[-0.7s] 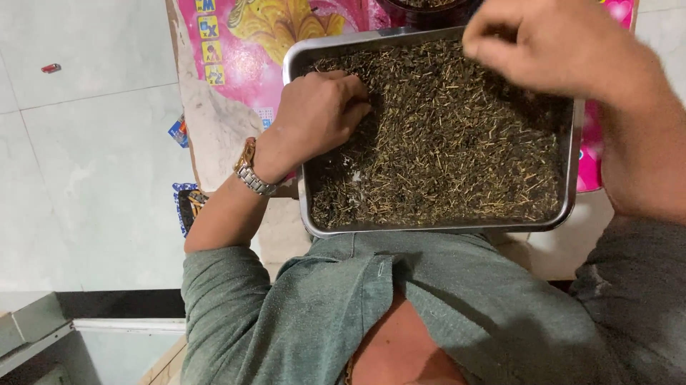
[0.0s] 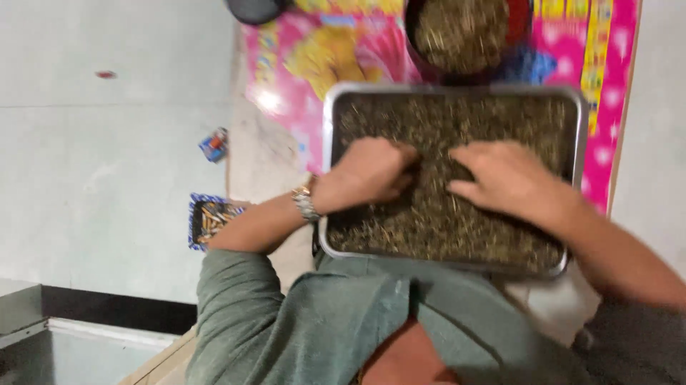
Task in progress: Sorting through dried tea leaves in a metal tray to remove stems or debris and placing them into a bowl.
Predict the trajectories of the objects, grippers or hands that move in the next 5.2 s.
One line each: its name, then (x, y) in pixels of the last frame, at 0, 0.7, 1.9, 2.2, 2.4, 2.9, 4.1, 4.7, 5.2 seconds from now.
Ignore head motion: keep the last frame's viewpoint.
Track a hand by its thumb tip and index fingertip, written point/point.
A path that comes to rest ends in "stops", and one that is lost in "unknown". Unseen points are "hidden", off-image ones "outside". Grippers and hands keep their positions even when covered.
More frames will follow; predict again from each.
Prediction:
pinch of tea stems: hidden hidden (441, 167) (464, 76) hidden hidden hidden hidden hidden
left hand: (409, 182)/(404, 167) (394, 178)/(403, 164) (400, 179)/(397, 169) (400, 167)/(394, 156) (395, 161)/(396, 145) (393, 196)/(416, 168) (413, 177)/(403, 164) (395, 170)/(397, 168) (403, 184)/(387, 181)
right hand: (453, 191)/(455, 159) (448, 184)/(435, 152) (447, 172)/(442, 168) (465, 77)/(469, 80) (465, 36)/outside (470, 194)/(461, 158) (472, 77)/(473, 83) (447, 173)/(447, 168) (488, 197)/(478, 166)

